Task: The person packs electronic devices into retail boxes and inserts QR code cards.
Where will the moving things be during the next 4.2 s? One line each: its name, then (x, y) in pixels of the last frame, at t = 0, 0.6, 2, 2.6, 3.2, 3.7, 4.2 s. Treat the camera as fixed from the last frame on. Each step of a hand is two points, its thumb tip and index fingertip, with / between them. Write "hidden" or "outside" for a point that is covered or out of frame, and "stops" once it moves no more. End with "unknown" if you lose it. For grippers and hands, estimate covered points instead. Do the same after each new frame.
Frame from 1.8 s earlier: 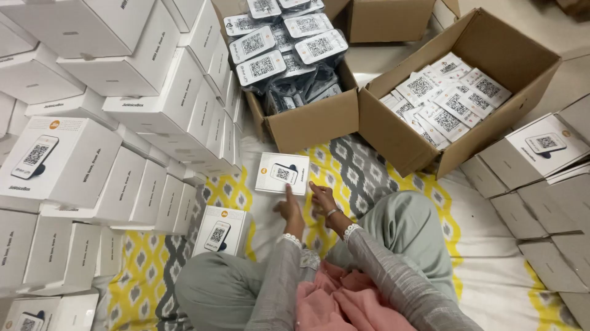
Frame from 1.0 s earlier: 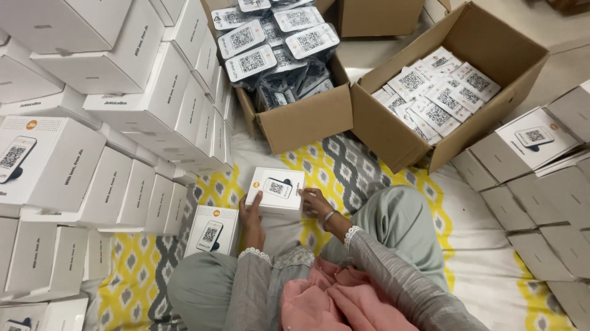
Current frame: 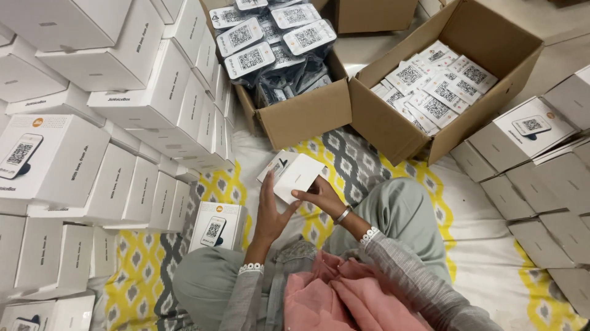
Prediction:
white retail box: (290, 178) (286, 183) (293, 181) (293, 181) (293, 181) (293, 181) (299, 189)
plastic-wrapped QR device: hidden hidden (268, 97) (284, 66) (315, 163) (303, 180) (300, 185)
left hand: (296, 200)/(271, 172) (247, 163)/(243, 162) (258, 97)/(255, 101) (267, 71)/(273, 51) (299, 149)/(291, 139) (289, 176)/(289, 171) (293, 206)/(284, 190)
right hand: (295, 193)/(297, 181) (302, 224)/(290, 199) (262, 106)/(279, 95) (285, 70)/(311, 53) (326, 172)/(323, 177) (307, 188)/(303, 192) (323, 189)/(325, 183)

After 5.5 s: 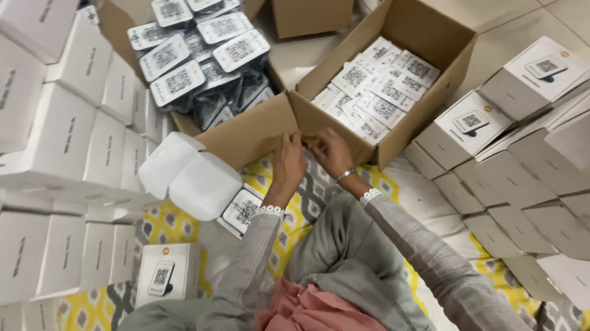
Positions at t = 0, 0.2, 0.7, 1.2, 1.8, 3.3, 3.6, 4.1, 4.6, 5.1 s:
white retail box: (243, 211) (243, 211) (243, 211) (243, 211) (243, 211) (255, 206) (258, 206) (261, 218) (260, 211) (240, 198)
QR code card: hidden hidden hidden (343, 95) (244, 205) (270, 218) (270, 218) hidden hidden hidden
left hand: (302, 148)/(300, 132) (338, 113)/(342, 95) (354, 110)/(336, 79) (347, 107)/(342, 84) (179, 229)/(175, 220) (216, 202)/(223, 196) (219, 203)/(220, 197) (249, 228)/(242, 222) (237, 209)/(238, 208) (215, 191)/(213, 188)
right hand: (313, 147)/(309, 136) (345, 102)/(345, 97) (336, 88)/(363, 59) (341, 103)/(341, 104) (268, 217)/(240, 215) (278, 184)/(272, 185) (281, 181)/(277, 179) (265, 202)/(265, 193) (268, 185)/(270, 194) (260, 183)/(261, 171)

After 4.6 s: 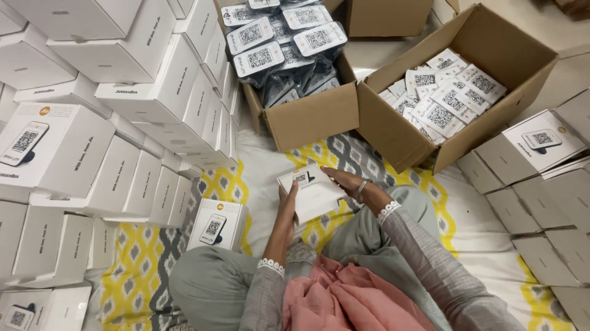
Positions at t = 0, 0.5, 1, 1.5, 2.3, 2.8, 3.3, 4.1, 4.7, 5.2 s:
white retail box: (311, 191) (299, 173) (294, 168) (293, 165) (297, 169) (296, 171) (297, 175) (311, 191) (589, 99) outside
left hand: (291, 184)/(288, 185) (276, 162)/(270, 161) (268, 148)/(272, 154) (268, 151)/(275, 152) (263, 155)/(275, 152) (263, 156)/(265, 155) (283, 189)/(278, 170) (288, 181)/(296, 185) (516, 104)/(502, 90) (527, 121)/(518, 124)
right hand: (324, 168)/(320, 179) (324, 161)/(326, 151) (295, 179)/(284, 159) (299, 176)/(293, 157) (332, 157)/(320, 157) (331, 156)/(320, 159) (327, 146)/(324, 149) (311, 196)/(319, 170) (495, 129)/(536, 96) (528, 136)/(555, 113)

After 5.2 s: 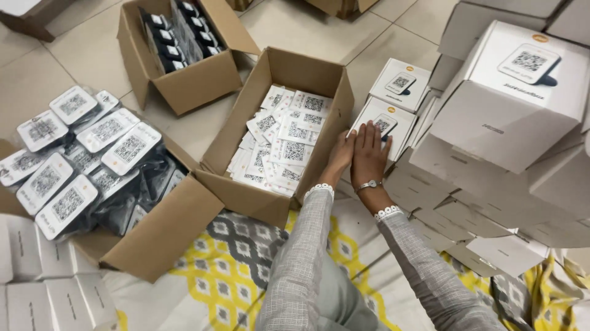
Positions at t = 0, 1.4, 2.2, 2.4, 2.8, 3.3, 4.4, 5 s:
white retail box: (383, 129) (346, 150) stops
white retail box: hidden (188, 294) (195, 305) (188, 308) outside outside outside outside
left hand: (352, 131)/(352, 131) (187, 296)/(188, 298) (191, 296)/(205, 289) (185, 301)/(190, 290) (184, 322)/(156, 308) (147, 309)/(145, 304) (90, 203)/(92, 199) (74, 211)/(86, 208)
right hand: (357, 149)/(362, 123) (213, 284)/(220, 269) (224, 308)/(184, 299) (230, 325)/(186, 307) (175, 303)/(169, 294) (201, 327)/(194, 318) (123, 196)/(122, 186) (101, 188)/(108, 183)

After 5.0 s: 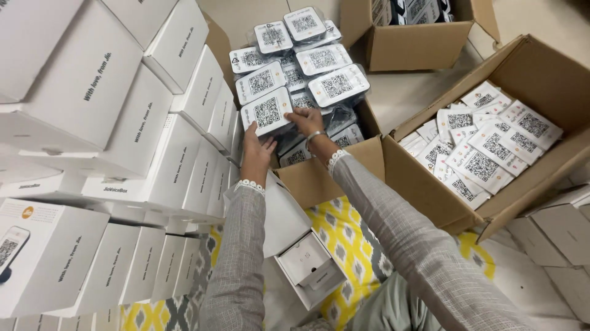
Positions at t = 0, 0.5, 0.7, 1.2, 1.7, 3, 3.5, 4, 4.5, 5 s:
white retail box: (310, 268) (310, 268) (310, 268) (293, 267) (294, 277) (295, 258) stops
plastic-wrapped QR device: (267, 112) (312, 192) (301, 228) (298, 248) (297, 263) (300, 256) (300, 256) (300, 256) hidden hidden
QR code card: hidden hidden hidden hidden hidden hidden (419, 155) (365, 187) (296, 249) (298, 255)
left hand: (253, 120)/(256, 122) (296, 186)/(302, 187) (290, 228)/(297, 227) (302, 270)/(297, 252) (291, 275)/(287, 255) (417, 176)/(416, 158) (421, 180)/(416, 172) (360, 191)/(348, 173) (287, 249)/(276, 239) (266, 246)/(257, 241)
right hand: (286, 113)/(289, 112) (323, 154)/(321, 149) (312, 216)/(312, 193) (326, 252)/(309, 226) (320, 253)/(310, 246) (437, 158)/(424, 149) (421, 164)/(420, 160) (375, 189)/(382, 183) (306, 255)/(295, 233) (309, 259)/(288, 243)

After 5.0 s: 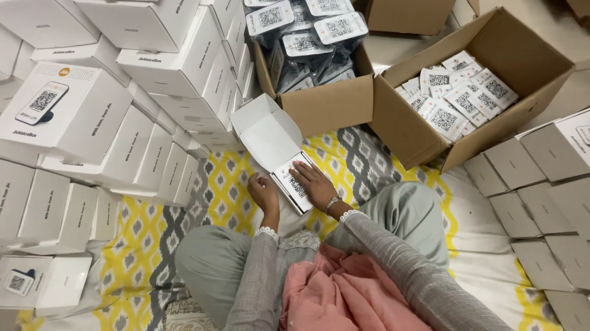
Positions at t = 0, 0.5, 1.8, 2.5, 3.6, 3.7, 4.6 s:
white retail box: (297, 183) (298, 182) (304, 182) (300, 182) (305, 171) (306, 171) (411, 88)
left hand: (265, 178)/(256, 173) (245, 157)/(260, 154) (280, 173)/(274, 164) (281, 177)/(287, 177) (291, 171)/(281, 157) (279, 160)/(279, 164) (377, 113)/(365, 75)
right hand: (308, 185)/(290, 168) (308, 183)/(290, 169) (327, 143)/(315, 154) (314, 173)/(322, 171) (317, 165)/(322, 148) (319, 166)/(318, 150) (403, 123)/(386, 123)

